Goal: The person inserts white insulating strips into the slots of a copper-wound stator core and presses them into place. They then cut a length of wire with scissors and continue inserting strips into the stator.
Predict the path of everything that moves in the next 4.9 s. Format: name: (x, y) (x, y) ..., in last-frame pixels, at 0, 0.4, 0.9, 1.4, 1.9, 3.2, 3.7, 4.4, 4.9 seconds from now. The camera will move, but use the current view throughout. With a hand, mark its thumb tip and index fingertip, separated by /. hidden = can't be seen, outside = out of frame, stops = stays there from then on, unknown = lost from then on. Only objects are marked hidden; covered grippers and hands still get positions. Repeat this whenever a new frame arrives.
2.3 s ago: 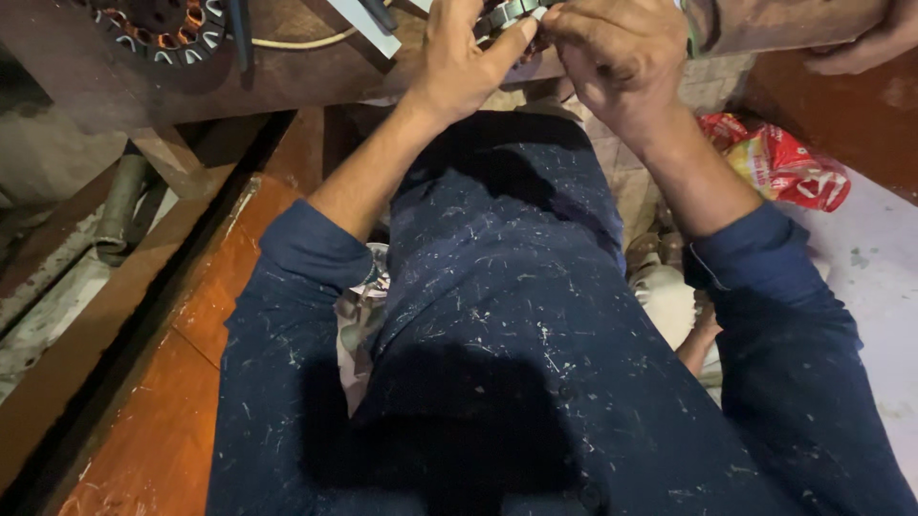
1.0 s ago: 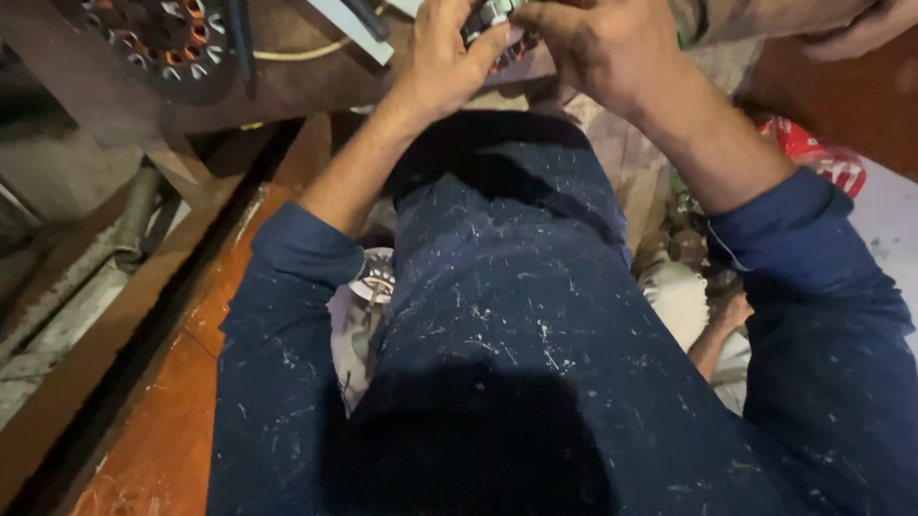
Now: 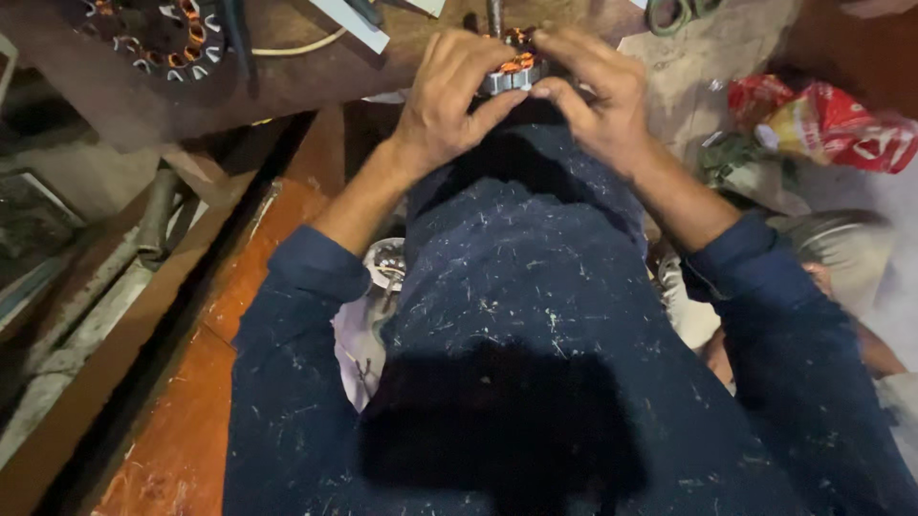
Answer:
copper-wound stator with shaft: (512, 70) (514, 70) (516, 57) (509, 57) (499, 38) outside (462, 3) outside outside
left hand: (520, 98)/(509, 53) (523, 89)/(509, 47) (510, 81)/(509, 37) (515, 78)/(504, 40) (497, 55)/(482, 11) (477, 16)/outside (486, 3)/outside (479, 6)/outside outside
right hand: (536, 87)/(544, 39) (539, 79)/(545, 37) (536, 67)/(540, 23) (539, 68)/(542, 31) (542, 30)/outside (518, 23)/(509, 15) (504, 2)/outside outside outside

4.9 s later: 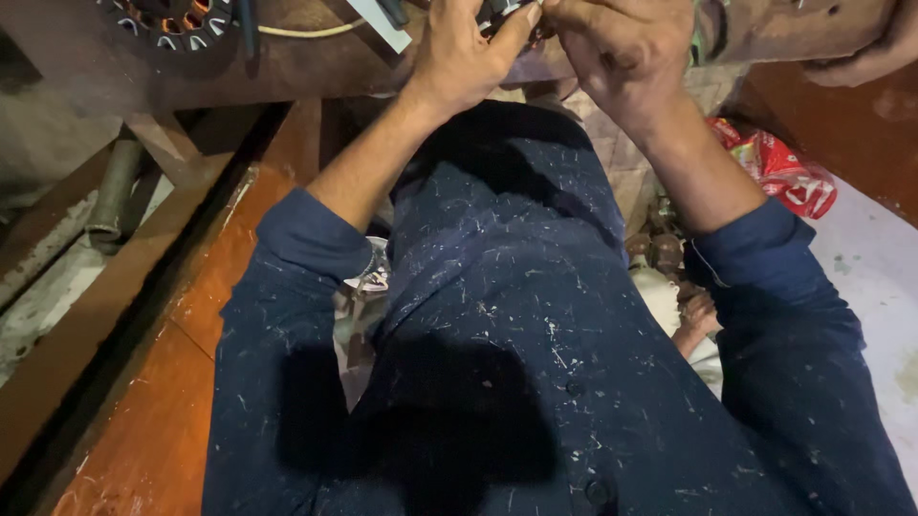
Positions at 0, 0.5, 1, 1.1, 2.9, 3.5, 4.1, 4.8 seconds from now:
copper-wound stator with shaft: (509, 11) (511, 21) (528, 21) (522, 19) (523, 30) (532, 33) (540, 49) (545, 81)
left hand: (534, 13)/(528, 1) (530, 28)/outside (533, 28)/outside (532, 29)/(521, 2) (529, 36)/(517, 8) (531, 38)/(523, 3) (552, 75)/(549, 31) (548, 100)/(537, 59)
right hand: (573, 16)/(551, 9) (554, 53)/(550, 40) (601, 16)/(585, 9) (596, 20)/(584, 17) (568, 28)/(548, 20) (576, 55)/(566, 35) unknown

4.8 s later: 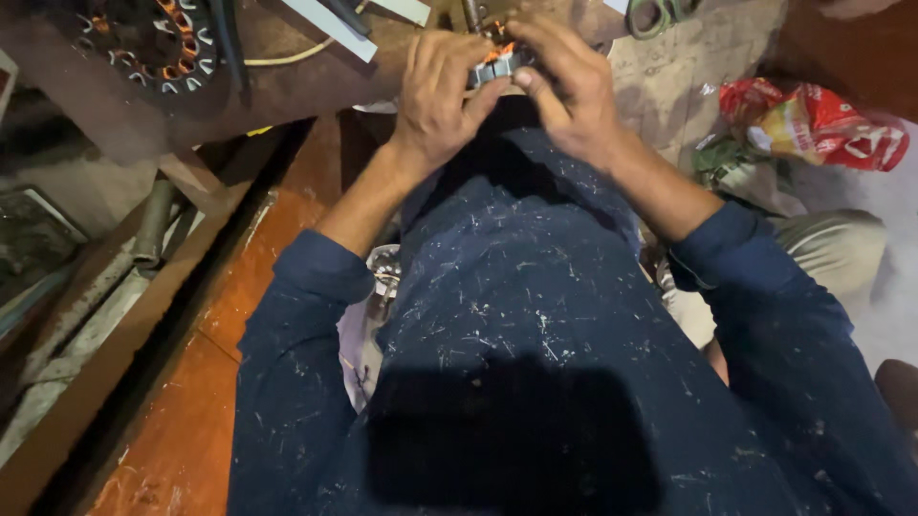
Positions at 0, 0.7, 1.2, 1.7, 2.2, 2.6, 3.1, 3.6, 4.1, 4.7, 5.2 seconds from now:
copper-wound stator with shaft: (498, 63) (602, 127) (701, 210) (597, 100) (555, 68) (564, 29) outside outside (774, 126) outside outside
left hand: (506, 81)/(483, 44) (584, 208)/(566, 111) (679, 284)/(691, 174) (600, 199)/(586, 22) (424, 27)/outside (456, 7)/outside outside (539, 66)/outside (632, 182)/outside outside outside
right hand: (520, 70)/(516, 30) outside/(629, 20) (790, 56)/(730, 118) (687, 39)/(638, 49) (615, 84)/(627, 19) (581, 99)/outside (642, 86)/outside (663, 176)/outside (752, 192)/outside (802, 140)/outside (728, 46)/outside

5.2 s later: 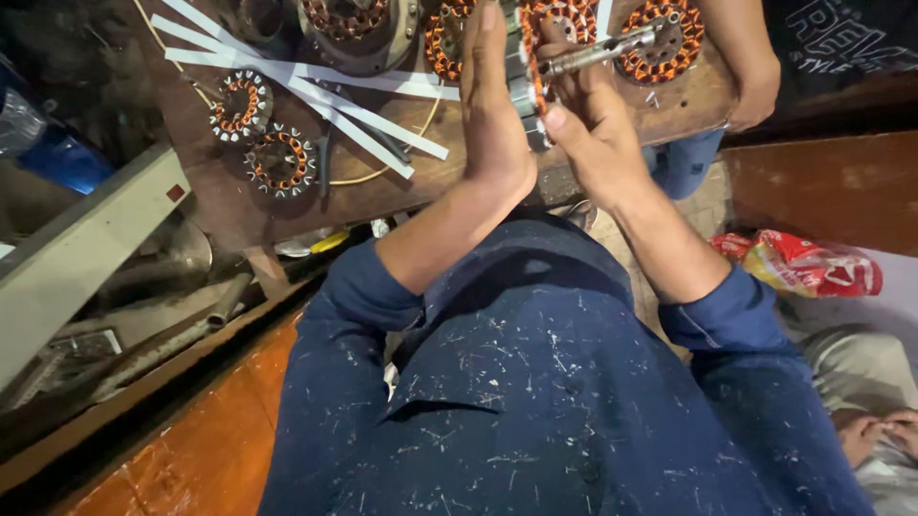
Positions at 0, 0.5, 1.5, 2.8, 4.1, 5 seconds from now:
copper-wound stator with shaft: (526, 72) (552, 84) (530, 74) (492, 149) (484, 151) (440, 141)
left hand: (485, 32)/outside (502, 112)/(496, 8) (473, 82)/(479, 8) (504, 190)/(469, 148) (483, 188)/(480, 183) (487, 183)/(492, 194)
right hand: (560, 112)/(551, 49) (565, 136)/(556, 49) (538, 110)/(536, 37) (606, 113)/(612, 89) (508, 205)/(519, 168) (577, 190)/(575, 168)

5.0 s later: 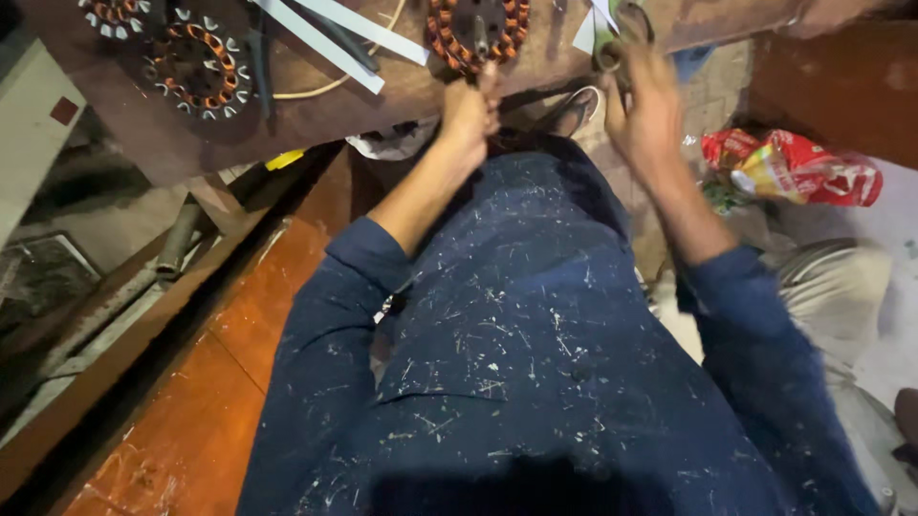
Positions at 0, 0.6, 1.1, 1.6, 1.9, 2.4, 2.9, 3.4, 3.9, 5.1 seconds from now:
green-handled scissors: (617, 29) (585, 34) (521, 147) (631, 63) outside hidden hidden hidden hidden hidden
wooden drawer: hidden hidden hidden hidden hidden (531, 51) (554, 72) (541, 97) stops
left hand: (493, 70)/(499, 86) (427, 136)/(442, 141) (427, 148)/(443, 156) unknown
right hand: (610, 91)/(615, 61) (601, 55)/(608, 8) (553, 166)/(520, 142) (639, 88)/(626, 40) (623, 69)/(621, 46) (568, 98)/(580, 72) (555, 142)/(562, 147) (580, 97)/(580, 93) (575, 61)/(575, 63) unknown

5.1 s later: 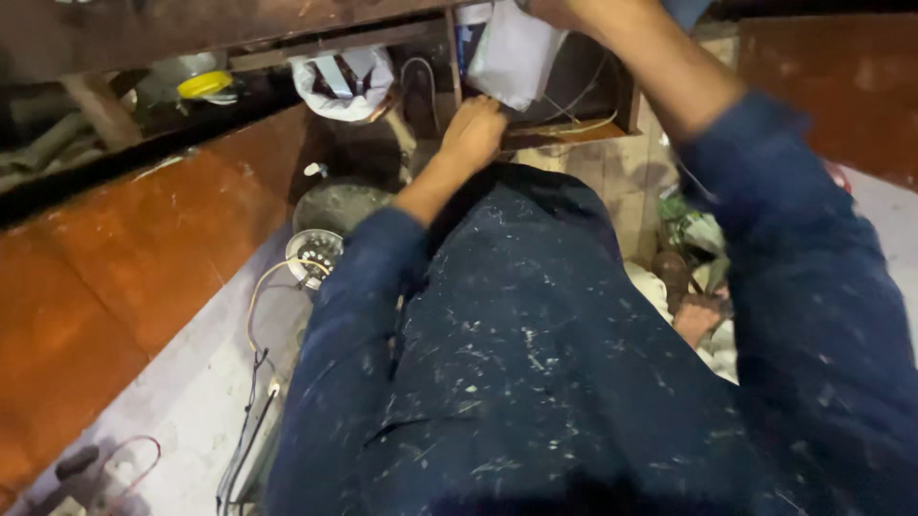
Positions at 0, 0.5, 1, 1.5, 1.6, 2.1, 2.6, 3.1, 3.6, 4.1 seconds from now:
green-handled scissors: hidden (571, 186) (535, 154) (542, 142) (541, 139) (552, 154) (542, 152) (534, 158) (541, 163) (560, 153)
pale yellow wire sleeve: (567, 129) (574, 106) (589, 90) (583, 84) (585, 86) (565, 89) (546, 85) (543, 93) (558, 100) (564, 81)
left hand: (498, 122)/(499, 118) (522, 91)/(521, 83) (516, 98)/(512, 86) (510, 82)/(512, 71) (512, 83)/(515, 72) (498, 80)/(503, 85) (498, 113)/(500, 115) (497, 116)/(499, 119) (504, 118)/(503, 118) (498, 67)/(500, 70)

